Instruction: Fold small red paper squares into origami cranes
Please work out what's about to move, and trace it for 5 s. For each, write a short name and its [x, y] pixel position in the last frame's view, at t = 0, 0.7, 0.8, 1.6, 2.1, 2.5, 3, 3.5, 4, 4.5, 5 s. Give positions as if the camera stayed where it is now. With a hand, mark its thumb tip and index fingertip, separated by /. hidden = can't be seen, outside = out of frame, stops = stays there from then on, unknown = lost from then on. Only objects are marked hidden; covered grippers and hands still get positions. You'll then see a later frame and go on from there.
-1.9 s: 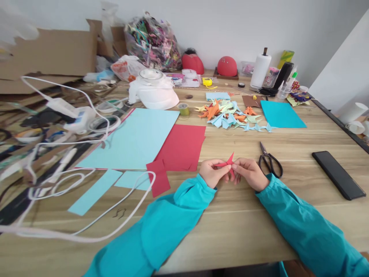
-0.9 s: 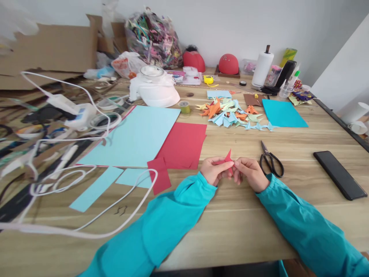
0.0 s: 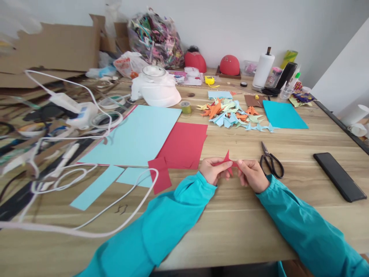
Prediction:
small red origami paper crane: [228, 162] [233, 162] [233, 162] [235, 166] [236, 162] stops
left hand: [235, 163]/[233, 164] [236, 164]/[233, 166] [236, 164]/[233, 167] [238, 168]/[234, 173] [232, 157]/[228, 166] [224, 150]/[224, 161] [226, 152]/[224, 159] [238, 164]/[233, 156] [238, 162]/[228, 163] [235, 159]/[230, 160] [236, 162]/[232, 160]
right hand: [236, 160]/[238, 176] [237, 162]/[237, 170] [236, 162]/[236, 170] [236, 164]/[237, 172] [239, 159]/[240, 166] [240, 159]/[240, 165] [240, 158]/[240, 164] [239, 159]/[239, 164] [238, 163]/[240, 163] [233, 174]/[228, 168] [235, 163]/[235, 164]

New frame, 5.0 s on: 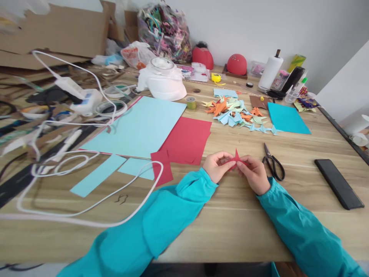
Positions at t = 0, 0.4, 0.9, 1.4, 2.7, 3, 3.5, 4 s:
small red origami paper crane: [238, 159] [238, 161] [238, 165] [239, 163] [237, 167] [238, 167] [238, 164] [237, 163]
left hand: [239, 162]/[235, 159] [239, 164]/[234, 162] [239, 166]/[237, 164] [240, 166]/[237, 162] [243, 169]/[238, 165] [242, 168]/[238, 165] stops
right hand: [238, 162]/[237, 163] [238, 163]/[238, 162] [238, 166]/[238, 166] [238, 166]/[240, 166] [236, 170]/[237, 167] [237, 169]/[239, 166] [239, 169]/[238, 163] [239, 166]/[239, 163]

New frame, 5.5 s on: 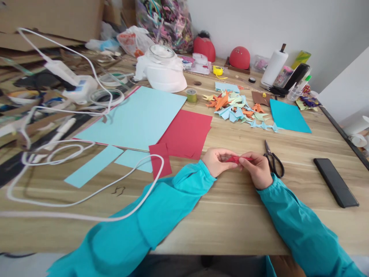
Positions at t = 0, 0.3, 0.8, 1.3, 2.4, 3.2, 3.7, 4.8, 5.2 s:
small red origami paper crane: [237, 159] [237, 159] [237, 161] [236, 163] [236, 166] [233, 165] stops
left hand: [240, 167]/[239, 156] [242, 165]/[239, 157] [241, 163]/[238, 160] [238, 158]/[238, 160] [242, 162]/[240, 167] [242, 161]/[240, 163] [239, 162]/[238, 163] stops

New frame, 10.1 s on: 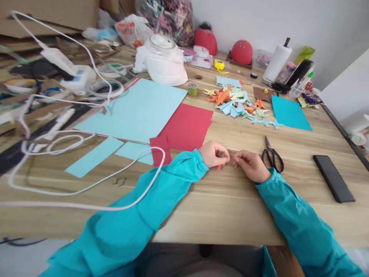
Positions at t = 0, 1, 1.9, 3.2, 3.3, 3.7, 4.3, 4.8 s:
small red origami paper crane: [220, 163] [225, 162] [228, 159] [232, 155] [232, 154] [232, 155] [232, 159] [231, 155]
left hand: [230, 161]/[229, 162] [236, 157]/[233, 161] [235, 159]/[234, 161] [235, 156]/[233, 157] [235, 156]/[233, 156] [236, 156]/[234, 156] [235, 160]/[235, 162] [237, 157]/[237, 155]
right hand: [235, 158]/[234, 163] [237, 157]/[239, 162] [235, 160]/[234, 162] [236, 158]/[236, 158] [236, 158]/[236, 157] [236, 159]/[236, 158] [235, 161]/[235, 163] [239, 157]/[241, 159]

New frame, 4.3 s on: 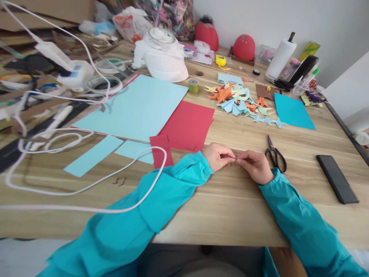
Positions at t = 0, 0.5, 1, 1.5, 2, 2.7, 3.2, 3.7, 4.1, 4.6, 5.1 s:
left hand: [236, 160]/[237, 161] [239, 156]/[239, 154] [238, 156]/[239, 157] [238, 156]/[237, 161] [238, 159]/[235, 165] [238, 151]/[235, 152] [237, 150]/[235, 153] [241, 154]/[236, 157] [243, 160]/[241, 153] [241, 160]/[243, 150] [242, 165]/[243, 146]
right hand: [237, 161]/[237, 163] [241, 156]/[243, 159] [238, 158]/[239, 158] [238, 159]/[236, 156] [237, 161]/[236, 168] [239, 157]/[240, 160] stops

